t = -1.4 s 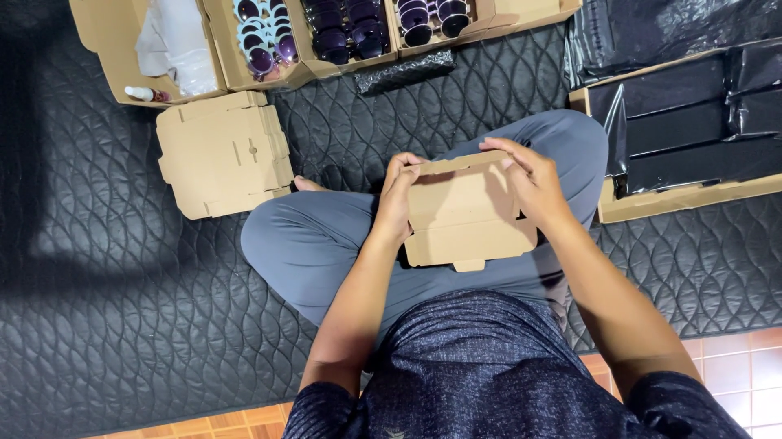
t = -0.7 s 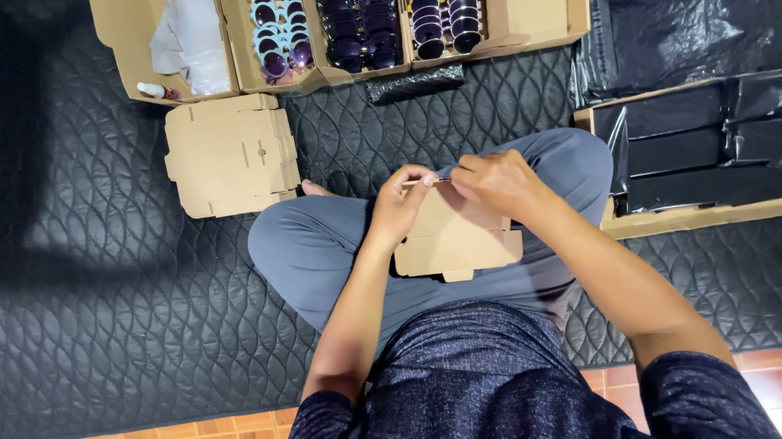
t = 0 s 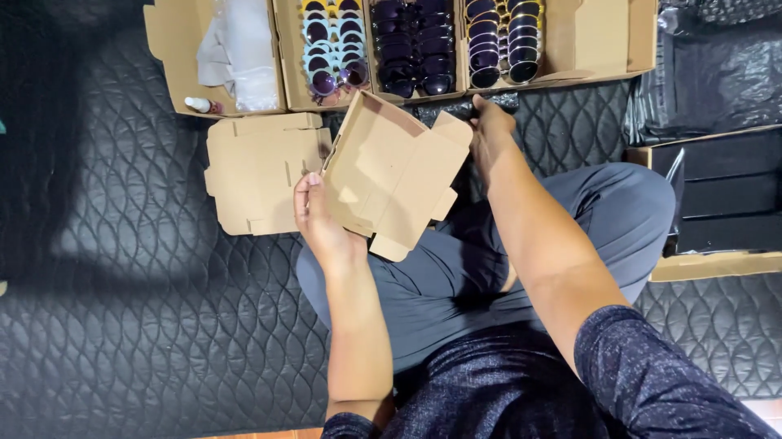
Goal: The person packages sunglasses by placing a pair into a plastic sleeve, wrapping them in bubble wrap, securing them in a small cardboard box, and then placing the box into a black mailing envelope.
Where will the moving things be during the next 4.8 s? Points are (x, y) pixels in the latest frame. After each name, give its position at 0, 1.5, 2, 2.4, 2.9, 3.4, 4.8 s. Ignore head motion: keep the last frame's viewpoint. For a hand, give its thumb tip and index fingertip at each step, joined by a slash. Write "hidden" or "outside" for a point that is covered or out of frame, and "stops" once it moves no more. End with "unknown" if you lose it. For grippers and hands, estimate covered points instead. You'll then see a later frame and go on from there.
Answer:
small cardboard box: (379, 165) (554, 211) (562, 236) (556, 225) (552, 223) (532, 228) (519, 222)
black bubble-wrapped sunglasses: (455, 111) (557, 222) (538, 237) (520, 243) (511, 248) (522, 248) (512, 241)
left hand: (311, 179)/(315, 178) (524, 259)/(515, 216) (519, 241)/(515, 214) (498, 228)/(499, 218) (493, 229)/(494, 217) (473, 218)/(471, 213) (468, 226)/(464, 212)
right hand: (476, 96)/(487, 117) (542, 229)/(561, 204) (537, 255)/(556, 217) (525, 262)/(532, 229) (515, 261)/(513, 226) (559, 257)/(559, 246) (553, 257)/(553, 241)

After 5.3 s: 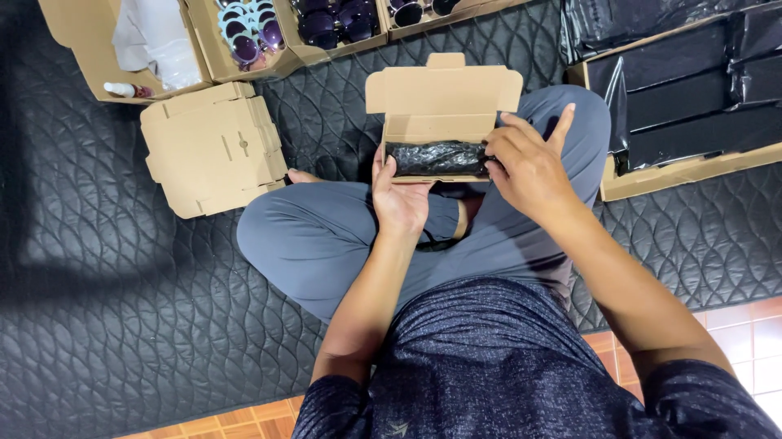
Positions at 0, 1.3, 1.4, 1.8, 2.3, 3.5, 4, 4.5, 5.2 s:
small cardboard box: (440, 141) (432, 77) (435, 84) (427, 96) (426, 93) (424, 101) (422, 97) (404, 106) (407, 112)
black bubble-wrapped sunglasses: (440, 159) (435, 97) (437, 105) (431, 112) (429, 103) (425, 114) (404, 118) (400, 101) (398, 95)
left hand: (390, 157)/(383, 142) (359, 88)/(372, 85) (368, 91)/(380, 92) (363, 102)/(367, 103) (343, 97)/(366, 99) (358, 102)/(368, 93) (357, 99)/(365, 85) (380, 98)/(345, 57) (387, 103)/(356, 57)
right hand: (490, 162)/(491, 154) (498, 71)/(494, 53) (497, 70)/(489, 69) (485, 76)/(503, 41) (499, 56)/(484, 57) (476, 84)/(470, 69) (473, 92)/(471, 73) (452, 114)/(450, 123) (423, 115)/(422, 104)

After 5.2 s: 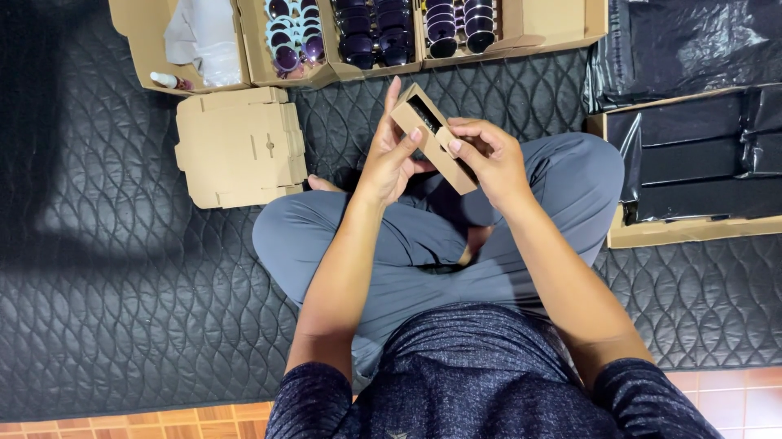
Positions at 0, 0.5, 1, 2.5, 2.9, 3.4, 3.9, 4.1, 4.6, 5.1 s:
small cardboard box: (436, 139) (425, 134) (392, 137) (390, 135) (406, 160) (403, 135) (418, 154) (427, 115) (458, 122) (438, 120)
left hand: (420, 128)/(394, 82) (416, 125)/(393, 88) (378, 117)/(369, 103) (363, 121)/(400, 106) (378, 123)/(434, 105) (378, 104)/(384, 98) (416, 124)/(410, 100) (392, 119)/(369, 90) (430, 154)/(418, 128) (402, 128)/(394, 113)
right hand: (451, 143)/(450, 133) (432, 154)/(439, 136) (400, 186)/(399, 149) (415, 178)/(408, 158) (386, 124)/(397, 63) (422, 182)/(433, 141) (409, 113)/(410, 90) (480, 91)/(483, 58) (396, 174)/(402, 107) (404, 166)/(413, 98)

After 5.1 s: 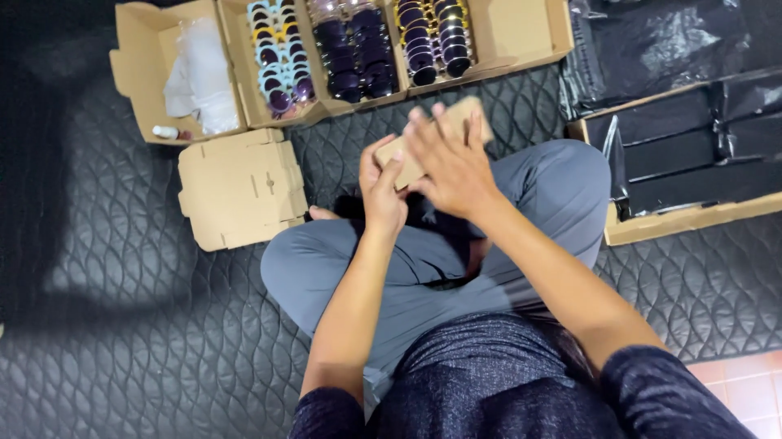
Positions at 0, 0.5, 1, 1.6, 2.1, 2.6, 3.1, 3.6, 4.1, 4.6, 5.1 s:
small cardboard box: (430, 144) (445, 164) (402, 139) (408, 138) (401, 150) (387, 161) (425, 169) (577, 246) (561, 243) (540, 262) hidden
black plastic mailing envelope: (657, 51) (657, 51) (666, 39) (659, 26) outside (539, 151) (540, 186) (533, 181) (534, 178) (517, 175) (517, 187)
left hand: (397, 155)/(388, 142) (436, 172)/(427, 153) (402, 143)/(385, 131) (409, 141)/(394, 134) (399, 152)/(384, 144) (382, 165)/(370, 158) (422, 175)/(407, 162) (489, 215)/(468, 211) (504, 244)/(482, 204) (498, 218)/(487, 211) (524, 251)/(509, 231)
right hand: (403, 190)/(405, 127) (451, 146)/(473, 87) (600, 70)/(602, 62) (656, 36)/(661, 31) (689, 24)/(687, 19) (602, 178)/(596, 185) (615, 195)/(610, 184) (604, 284)/(625, 266) (583, 264)/(595, 244) (551, 273)/(560, 245) (550, 255)/(546, 261)

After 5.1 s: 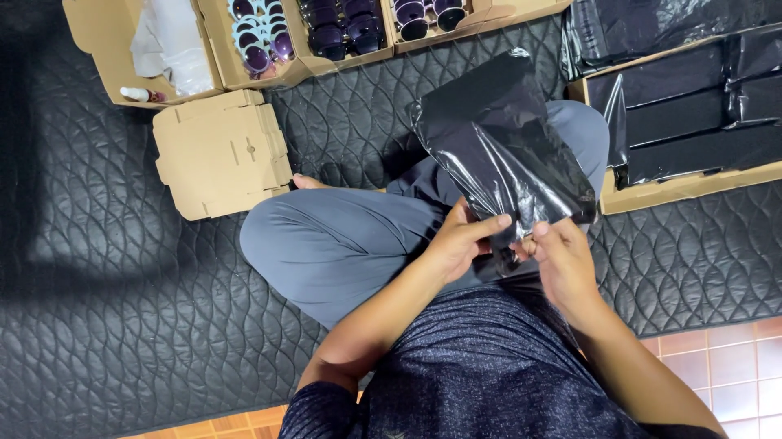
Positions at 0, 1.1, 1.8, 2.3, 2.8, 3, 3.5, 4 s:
black plastic mailing envelope: (503, 149) (545, 176) (531, 189) (531, 194) (533, 192) (527, 193) (522, 195) (512, 194)
left hand: (510, 217)/(496, 197) (458, 189)/(461, 165) (451, 190)/(450, 185) (454, 196)/(455, 187) (452, 196)/(449, 190) (450, 196)/(447, 191) (442, 190)/(450, 188) (441, 185)/(434, 172)
right hand: (537, 221)/(533, 228) (583, 197)/(581, 181) (577, 201)/(577, 189) (584, 202)/(592, 194) (524, 261)/(541, 219) (535, 259)/(534, 228) (547, 242)/(548, 210) (571, 224)/(581, 165)

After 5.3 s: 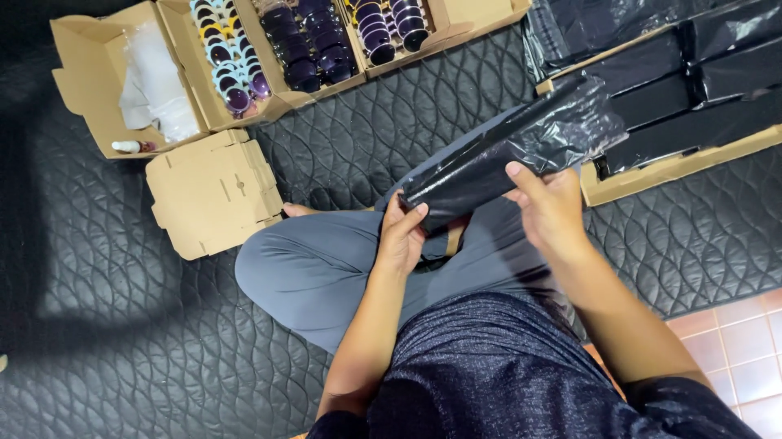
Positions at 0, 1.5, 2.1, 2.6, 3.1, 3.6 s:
black plastic mailing envelope: (503, 156) (480, 179) (556, 164) (754, 128) (744, 112) (751, 107)
left hand: (424, 203)/(415, 188) (450, 214)/(448, 209) (507, 200)/(500, 192) (538, 199)/(539, 187) (467, 203)/(473, 203) (466, 202)/(472, 201)
right hand: (499, 155)/(511, 145) (491, 169)/(498, 149) (568, 161)/(581, 140) (774, 125)/(772, 130) (772, 107)/outside outside/(778, 118)

